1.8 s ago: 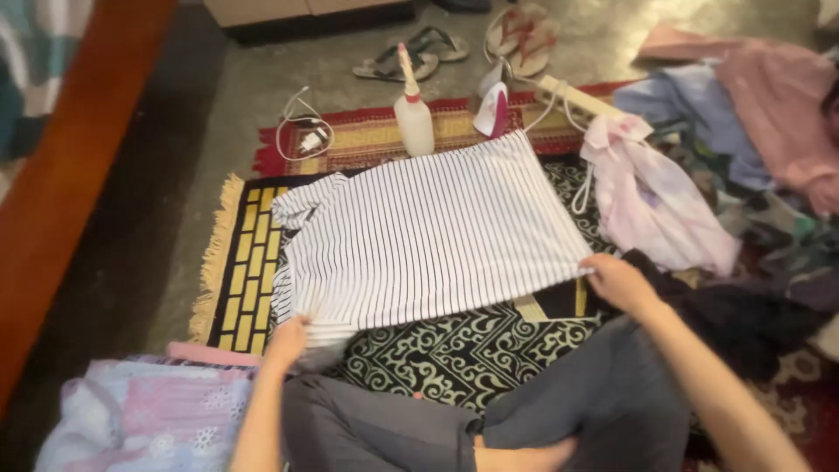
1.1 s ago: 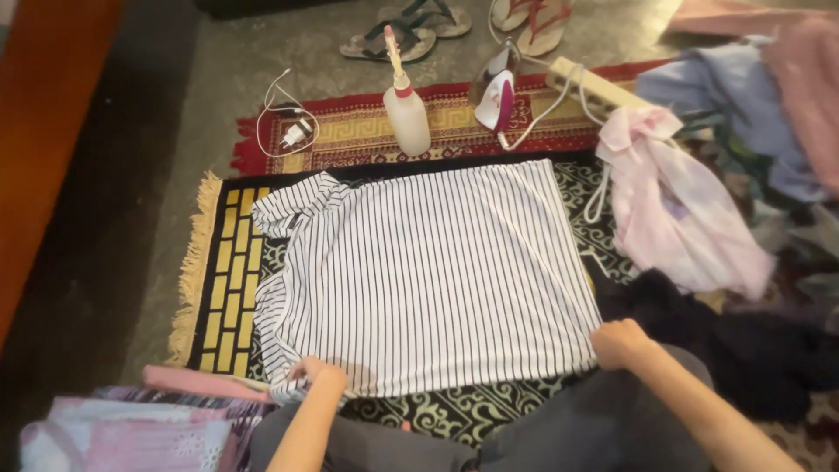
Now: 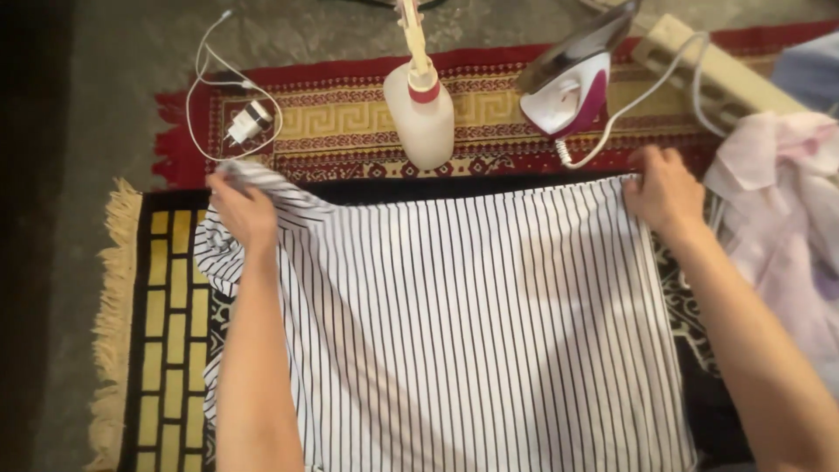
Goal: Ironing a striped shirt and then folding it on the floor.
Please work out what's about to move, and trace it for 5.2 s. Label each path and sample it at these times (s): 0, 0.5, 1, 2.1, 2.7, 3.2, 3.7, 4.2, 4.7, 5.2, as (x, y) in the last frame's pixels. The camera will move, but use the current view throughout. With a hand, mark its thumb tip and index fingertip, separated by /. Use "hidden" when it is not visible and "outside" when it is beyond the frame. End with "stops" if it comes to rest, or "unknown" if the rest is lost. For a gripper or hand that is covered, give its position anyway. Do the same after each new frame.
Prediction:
white shirt with black stripes: (452, 334) (444, 341) (444, 341) (444, 341) (444, 341) (444, 341) (444, 341) (444, 341) (444, 341) (447, 301)
white and magenta clothes iron: (572, 81) (595, 76) (599, 366) (621, 392) (552, 289) (499, 237) (430, 298) (380, 322) (352, 267) (416, 355)
left hand: (242, 183)/(224, 175) (380, 362)/(350, 339) (422, 414)/(384, 391) (427, 408)/(388, 380) (427, 412)/(396, 383) (431, 412)/(399, 384) (435, 414)/(403, 384) (434, 413)/(402, 389) (432, 405)/(404, 382) (320, 401)/(289, 398)
right hand: (629, 177)/(636, 161) (594, 95)/(607, 85) (573, 377)/(598, 366) (610, 419)/(620, 397) (531, 307)/(535, 294) (474, 242)/(497, 223) (403, 326)/(419, 294) (345, 339)/(364, 318) (310, 263)/(337, 248) (373, 381)/(399, 346)

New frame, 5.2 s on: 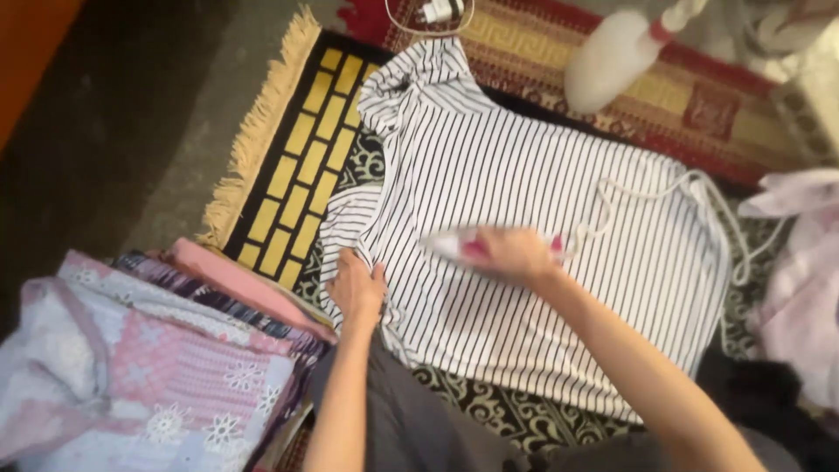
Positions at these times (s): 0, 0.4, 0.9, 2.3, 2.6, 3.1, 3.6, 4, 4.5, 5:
white shirt with black stripes: (524, 216) (525, 234) (543, 238) (527, 231) (528, 232) (552, 251) stops
white and magenta clothes iron: (488, 249) (471, 282) (470, 252) outside outside (602, 407) outside outside outside outside
left hand: (375, 263)/(344, 252) (338, 263)/(333, 259) (352, 287)/(341, 279) (438, 341)/(428, 337) (438, 342)/(432, 341) (510, 389)/(496, 373) (643, 422)/(657, 403) (625, 428)/(657, 415) (492, 384)/(487, 371) (532, 332)/(522, 304)
right hand: (452, 255)/(470, 238) (451, 253)/(442, 253) (417, 228)/(446, 227) (598, 335)/(614, 329) (565, 344)/(575, 341) (480, 364)/(494, 357) (669, 340)/(690, 326) (664, 342)/(677, 325) (623, 412)/(634, 384) (658, 325)/(682, 320)

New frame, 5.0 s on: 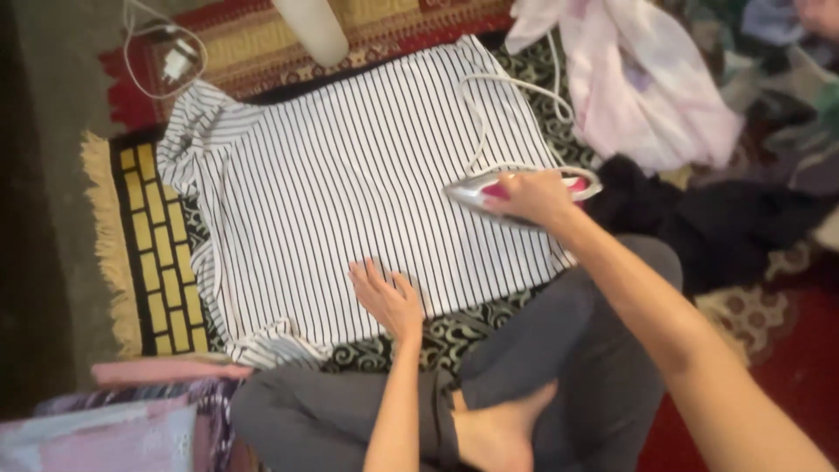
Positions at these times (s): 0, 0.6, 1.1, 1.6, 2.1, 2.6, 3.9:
white shirt with black stripes: (367, 203) (367, 203) (367, 203) (367, 203) (367, 203) (382, 201) (354, 378)
white and magenta clothes iron: (514, 194) (438, 66) (371, 107) (537, 73) (588, 117) (581, 127) (581, 127)
left hand: (395, 271)/(367, 257) (402, 265)/(371, 246) (403, 265)/(371, 249) (404, 265)/(369, 247) (394, 282)/(375, 264) (289, 331)/(273, 334) unknown
right hand: (486, 204)/(510, 186) (470, 107)/(490, 99) (373, 133)/(396, 123) (579, 66)/(596, 84) (622, 111)/(619, 115) (551, 259)/(573, 241) (766, 136)/(802, 112)

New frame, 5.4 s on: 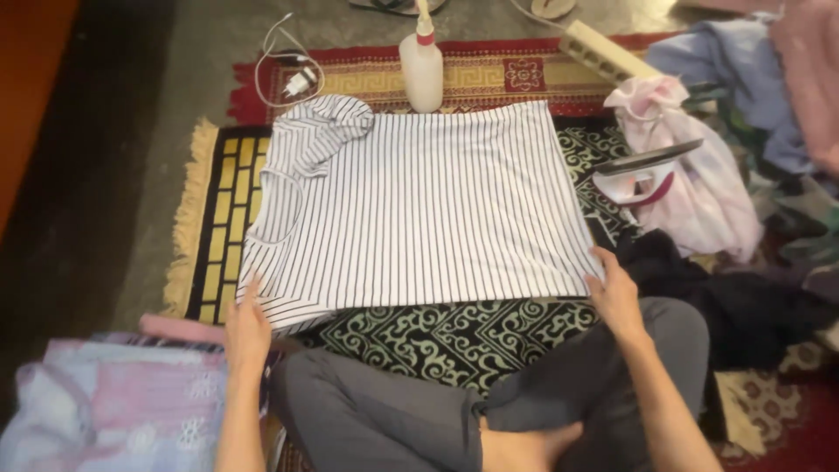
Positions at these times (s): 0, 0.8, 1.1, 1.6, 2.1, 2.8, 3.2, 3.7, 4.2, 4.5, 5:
white shirt with black stripes: (417, 210) (437, 213) (437, 213) (437, 213) (437, 213) (437, 213) (437, 213) (437, 213) (422, 233) (426, 212) (433, 240)
white and magenta clothes iron: (640, 173) (640, 173) (660, 160) (602, 182) (572, 216) (569, 165) (549, 226) (545, 182) (530, 268) (592, 133) (537, 159)
left hand: (257, 305)/(246, 279) (351, 316)/(338, 297) (469, 338)/(466, 302) (480, 356)/(468, 316) (485, 349)/(465, 309) (503, 375)/(452, 319) (499, 372)/(451, 316) (481, 328)/(455, 299) (541, 131)/(546, 126) (546, 103)/(558, 91) (372, 155)/(373, 143)
right hand: (589, 275)/(595, 251) (638, 230)/(663, 223) (655, 190)/(685, 179) (593, 191)/(603, 173) (547, 223)/(557, 212) (561, 177)/(584, 182) (548, 292)/(553, 281) (509, 225)/(525, 221) (481, 309)/(492, 309) (541, 190)/(552, 198) (508, 237)/(522, 228)

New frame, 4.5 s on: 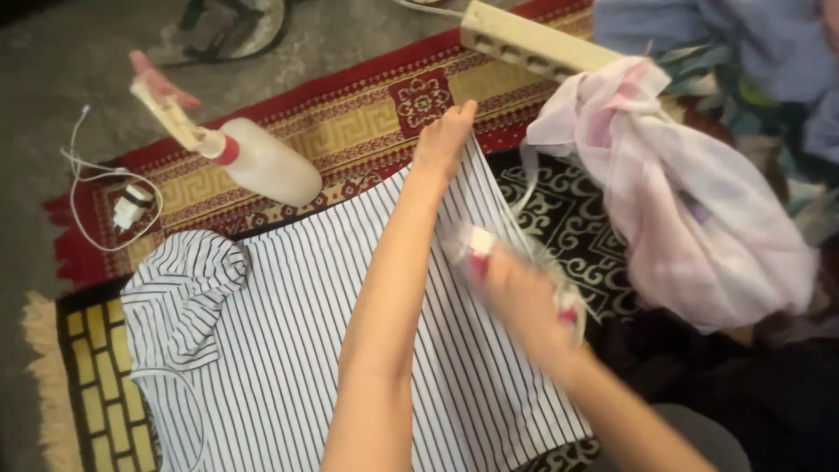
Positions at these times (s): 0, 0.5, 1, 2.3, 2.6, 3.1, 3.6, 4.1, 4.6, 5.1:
white shirt with black stripes: (347, 334) (369, 364) (386, 357) (402, 312) (411, 332) (388, 353) (397, 334) stops
white and magenta clothes iron: (514, 282) (478, 339) (397, 248) (353, 376) (474, 448) (365, 454) (305, 442) (445, 384) (629, 377) (707, 251)
left hand: (454, 135)/(465, 115) (247, 291)/(242, 273) (135, 277)/(85, 254) outside outside outside outside outside outside/(452, 462) outside
right hand: (480, 270)/(499, 275) (456, 356)/(472, 330) (362, 261)/(390, 247) (330, 389)/(325, 369) (467, 468)/(472, 433) outside/(359, 448) (276, 467)/(286, 431) (416, 400)/(437, 369) (601, 376)/(615, 350) (707, 268)/(721, 234)

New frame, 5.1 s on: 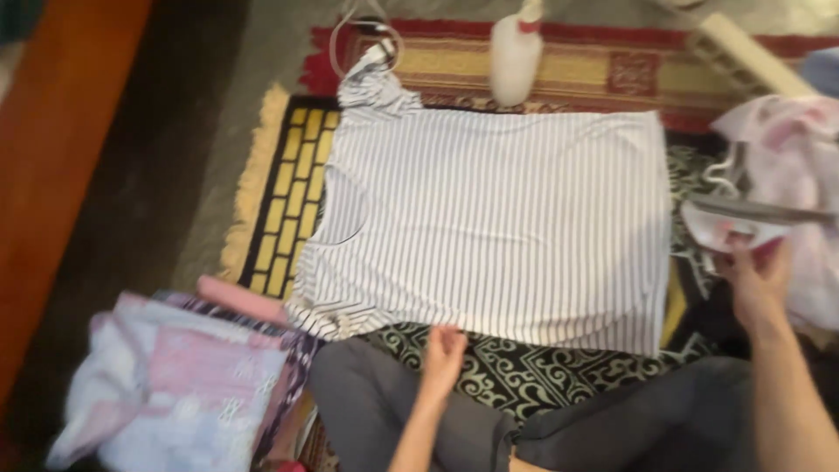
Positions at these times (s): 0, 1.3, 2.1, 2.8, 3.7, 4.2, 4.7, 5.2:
white shirt with black stripes: (485, 226) (478, 240) (485, 312) (464, 239) (479, 239) (486, 238) (476, 240) (457, 242)
white and magenta clothes iron: (741, 226) (730, 197) stops
left hand: (457, 335)/(452, 331) (218, 233)/(224, 225) (236, 241)/(224, 238) (323, 192)/(297, 183) (390, 260)/(359, 226) (362, 255)/(342, 257) (324, 261)/(310, 246) (309, 185)/(301, 186)
right hand: (734, 240)/(754, 225) (788, 235)/(786, 237) (748, 250)/(751, 257) (614, 221)/(640, 214) (604, 212)/(600, 203) (612, 209)/(613, 203) (624, 222)/(628, 215) (599, 161)/(596, 149)

